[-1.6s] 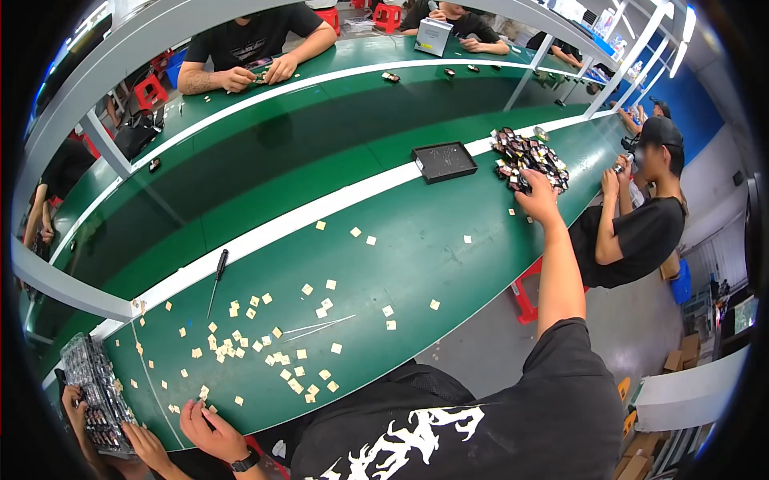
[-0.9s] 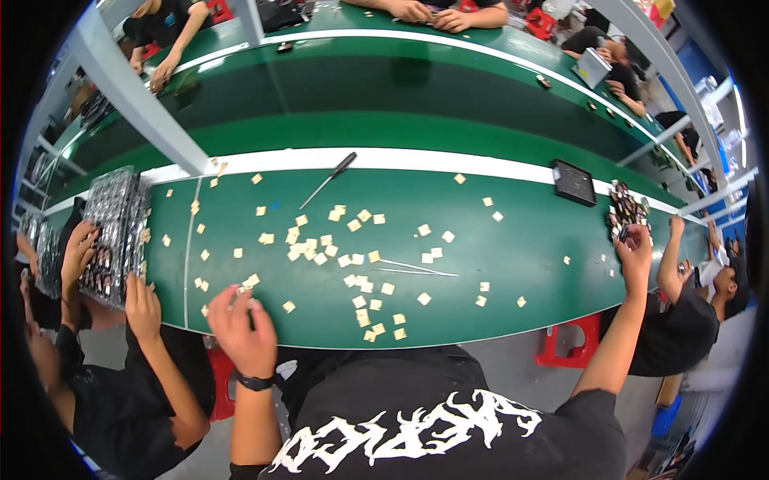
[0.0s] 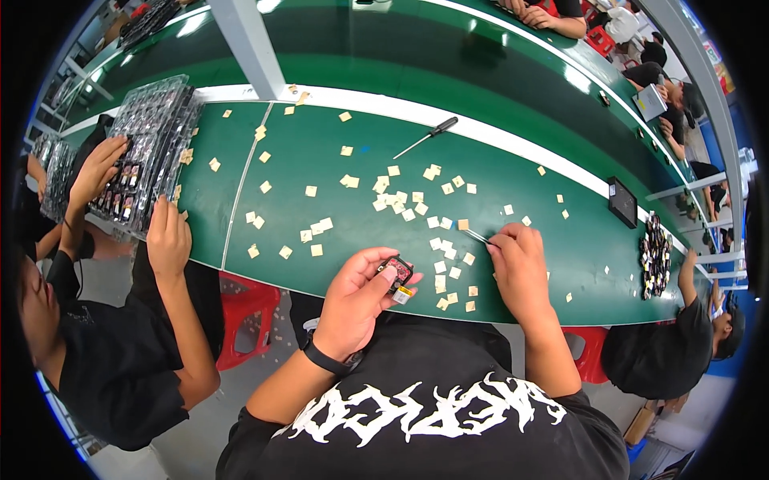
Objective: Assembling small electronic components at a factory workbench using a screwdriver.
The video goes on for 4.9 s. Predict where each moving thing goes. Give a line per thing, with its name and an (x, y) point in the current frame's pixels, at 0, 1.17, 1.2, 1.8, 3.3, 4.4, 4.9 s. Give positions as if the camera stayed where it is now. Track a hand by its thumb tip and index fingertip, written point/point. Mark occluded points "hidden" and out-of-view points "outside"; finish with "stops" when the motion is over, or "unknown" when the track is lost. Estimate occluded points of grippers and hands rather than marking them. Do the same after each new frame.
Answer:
black watch casing with red circuit board: (398, 276) (371, 246) (371, 245) (362, 245) stops
metal tweezers: (481, 238) hidden hidden hidden (406, 295) (387, 262) (420, 242)
small beige backing paper square: (463, 224) (418, 254) (418, 254) (423, 260) hidden hidden hidden
left hand: (388, 269)/(399, 254) (363, 248)/(366, 235) (363, 248)/(365, 236) (356, 248)/(353, 225) (355, 254)/(349, 235) (359, 252)/(358, 234) (354, 248)/(351, 230)
right hand: (494, 251)/(497, 240) (410, 271)/(413, 279) (409, 270)/(413, 279) (423, 263)/(402, 270) (393, 273)/(411, 258) (387, 271)/(411, 262) (417, 249)/(426, 235)

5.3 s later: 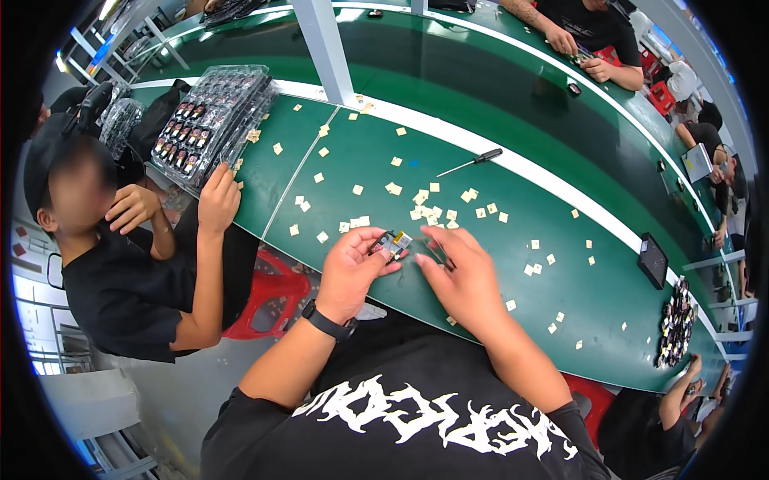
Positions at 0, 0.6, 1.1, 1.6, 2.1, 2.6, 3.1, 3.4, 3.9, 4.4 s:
black watch casing with red circuit board: (390, 245) (390, 250) (393, 249) (396, 252) (400, 254) (400, 255) (407, 252) (404, 262) (387, 259) (392, 254)
metal tweezers: (437, 254) hidden hidden hidden hidden hidden (441, 239) (447, 245) (456, 255) (466, 265)
left hand: (386, 251)/(387, 234) (386, 262)/(386, 238) (388, 265)/(390, 236) (392, 264)/(395, 238) (396, 266)/(400, 240) (397, 266)/(402, 242) (402, 265)/(410, 241) (408, 265)/(416, 247) (393, 259)/(400, 246) (389, 262)/(401, 237)
right hand: (422, 261)/(426, 236) (402, 283)/(403, 267) (407, 270)/(408, 254) (409, 270)/(414, 256) (410, 268)/(412, 258) (409, 262)/(407, 256) (412, 252)/(428, 241) (447, 241)/(444, 255) (470, 261)/(467, 267) (465, 269)/(463, 274)

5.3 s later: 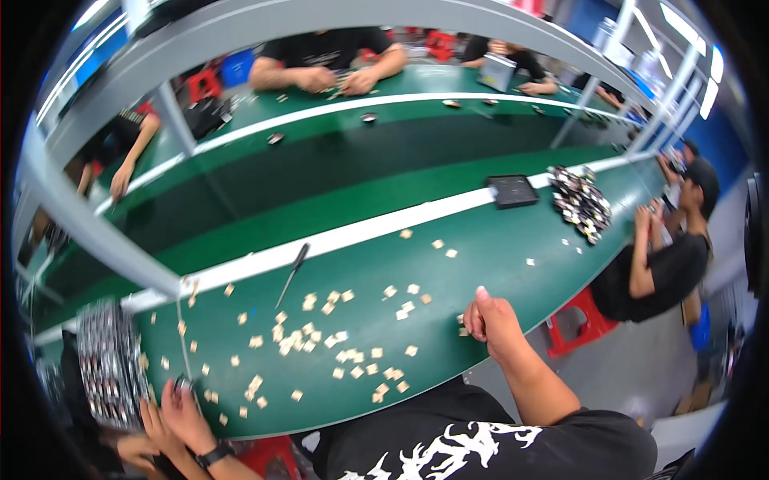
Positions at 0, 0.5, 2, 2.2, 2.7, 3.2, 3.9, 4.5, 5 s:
left hand: (182, 389)/(170, 378) (162, 375)/(153, 374) (410, 351)/(405, 325) (405, 351)/(398, 326) (404, 355)/(397, 331) (404, 355)/(405, 339) (410, 358)/(409, 332) stops
right hand: (478, 290)/(477, 326) (569, 229)/(577, 222) (466, 346)/(462, 340) (442, 357)/(440, 355) (419, 357)/(422, 357) (419, 353)/(431, 352) (419, 360)/(415, 341) (427, 351)/(429, 343) (423, 355)/(420, 351)

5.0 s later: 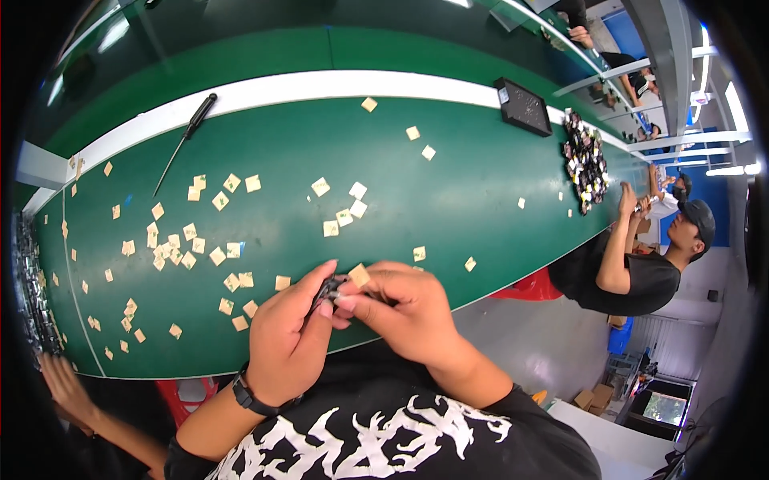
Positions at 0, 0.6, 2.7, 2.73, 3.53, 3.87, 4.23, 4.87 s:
black watch casing with red circuit board: (329, 292) (330, 292) (163, 368) (160, 372) (163, 370) (166, 381) (159, 387) (183, 403)
black watch casing with red circuit board: hidden hidden hidden hidden hidden (542, 181) (344, 275) (263, 321)
metal tweezers: hidden (374, 265) hidden hidden hidden hidden hidden (311, 443)
small beige backing paper square: (358, 275) (369, 239) hidden hidden hidden hidden hidden (260, 423)
left hand: (324, 303)/(334, 267) (322, 307)/(332, 267) (156, 391)/(134, 299) (158, 397)/(134, 303) (160, 387)/(149, 308) (153, 406)/(161, 317) (147, 405)/(159, 325) (170, 416)/(179, 351)
right hand: (346, 302)/(344, 293) (335, 288)/(357, 282) (555, 190)/(564, 180) (557, 185)/(568, 175) (569, 161)/(577, 157) (541, 180)/(545, 176) (366, 298)/(357, 290) (291, 433)/(294, 403)

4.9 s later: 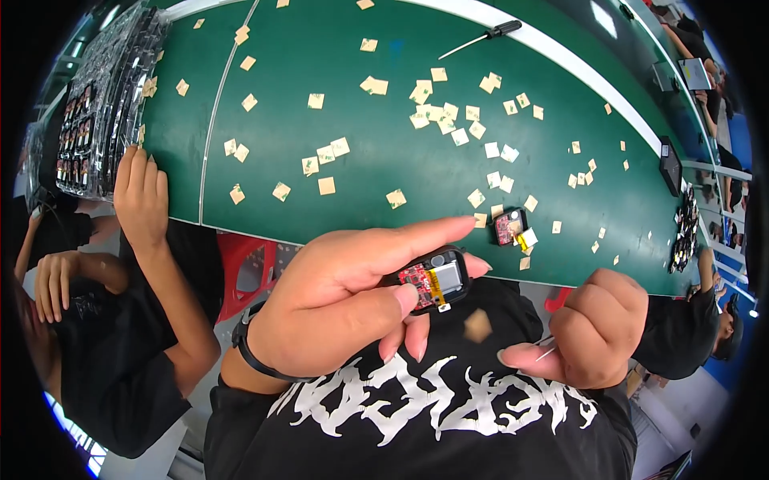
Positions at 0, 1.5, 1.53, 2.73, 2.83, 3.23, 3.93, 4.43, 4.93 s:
black watch casing with red circuit board: (431, 280) (440, 310) (439, 311) (413, 283) (405, 277) (378, 258) (336, 191) (206, 120) (204, 101)
metal tweezers: (547, 348) hidden hidden (485, 314) (516, 296) (553, 242) hidden hidden (565, 234)
left hand: (403, 293)/(449, 218) (399, 293)/(454, 249) (398, 294)/(454, 251) (402, 294)/(434, 243) (392, 284)/(426, 239) (357, 276)/(396, 209) (308, 217)/(333, 142) (198, 131)/(196, 95) (220, 101)/(194, 69)
right hand: (515, 340)/(554, 305) (470, 340)/(463, 330) (469, 342)/(464, 333) (511, 322)/(509, 302) (534, 300)/(532, 280) (551, 250)/(557, 240) (571, 226)/(574, 221) (567, 229)/(570, 224) (560, 232)/(570, 226)

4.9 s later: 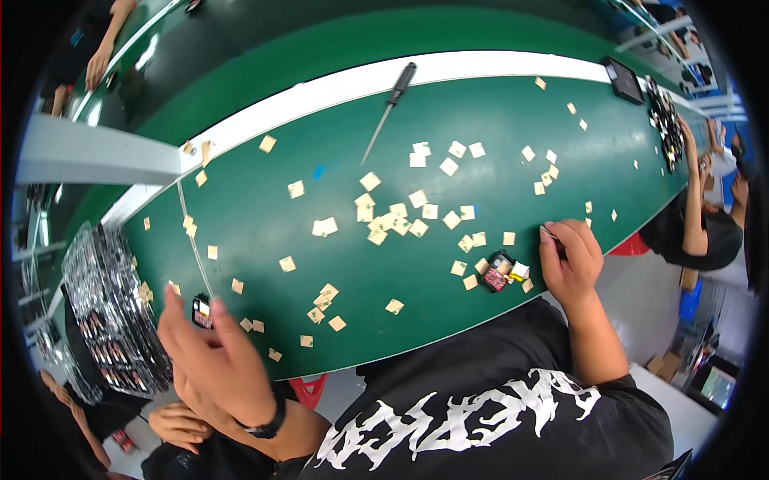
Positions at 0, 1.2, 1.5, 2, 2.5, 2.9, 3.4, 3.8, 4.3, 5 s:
black watch casing with red circuit board: (501, 271) (481, 250) (479, 250) (496, 274) (489, 317) (441, 333) (458, 330) (443, 326) (451, 333) (456, 329)
metal tweezers: (550, 234) (536, 311) (540, 310) (552, 307) (578, 299) (510, 345) (508, 339) (475, 312) (504, 320) (506, 305)
small beige backing paper square: hidden hidden hidden hidden (488, 308) (438, 326) (448, 315) (455, 306) (499, 306) (504, 287)
left hand: (215, 305)/(176, 288) (470, 263)/(467, 218) (465, 263)/(470, 220) (493, 287)/(477, 253) (488, 325)/(481, 275) (436, 342)/(426, 304) (442, 342)/(449, 314) (439, 337)/(431, 299) (442, 342)/(439, 304) (453, 349)/(453, 311)
right hand: (546, 233)/(551, 227) (534, 308)/(531, 313) (524, 319)/(522, 322) (609, 272)/(606, 270) (579, 294)/(581, 288) (504, 345)/(508, 323) (471, 334)/(487, 318) (474, 323)/(497, 313) (471, 331)/(467, 318) (463, 326)/(460, 318)

